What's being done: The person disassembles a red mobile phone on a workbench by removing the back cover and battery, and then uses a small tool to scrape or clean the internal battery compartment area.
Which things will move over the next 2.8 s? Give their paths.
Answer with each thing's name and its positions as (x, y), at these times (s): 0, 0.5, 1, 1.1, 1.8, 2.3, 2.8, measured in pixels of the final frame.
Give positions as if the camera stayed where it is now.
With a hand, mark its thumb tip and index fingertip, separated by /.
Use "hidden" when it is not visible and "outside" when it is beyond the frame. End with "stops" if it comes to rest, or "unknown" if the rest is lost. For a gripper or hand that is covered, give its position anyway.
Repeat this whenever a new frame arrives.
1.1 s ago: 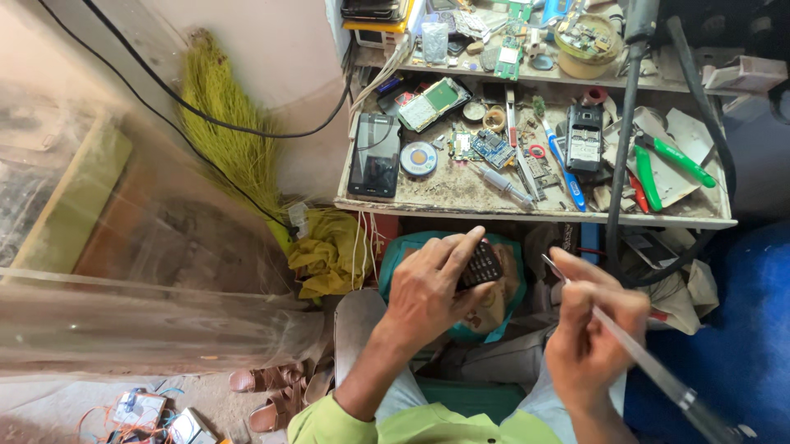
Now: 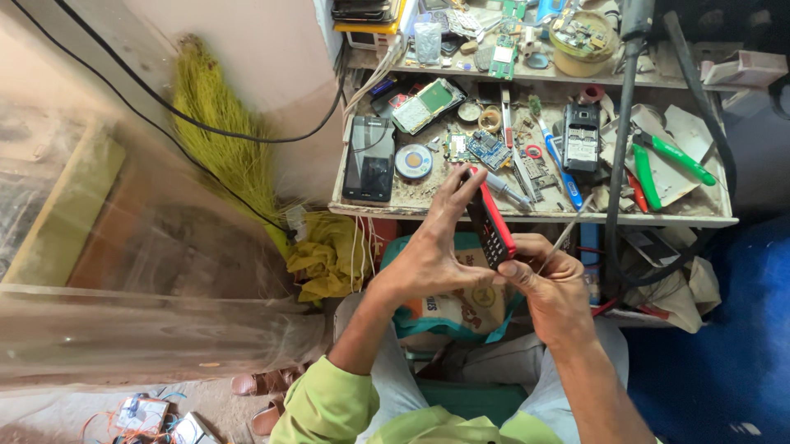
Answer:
red keypad mobile phone: (490, 222) (487, 215) (485, 200) (485, 198) (481, 191) stops
thin metal tweezers: (558, 243) (548, 234) (528, 216) (525, 213) (504, 209) stops
left hand: (499, 283)/(477, 170) (492, 276)/(493, 186) (490, 253)/(491, 172) (490, 251)/(491, 171) (486, 242)/(481, 165) stops
right hand: (506, 266)/(504, 248) (501, 260)/(499, 242) (499, 243)/(499, 228) (499, 241)/(497, 226) (496, 233)/(497, 217) stops

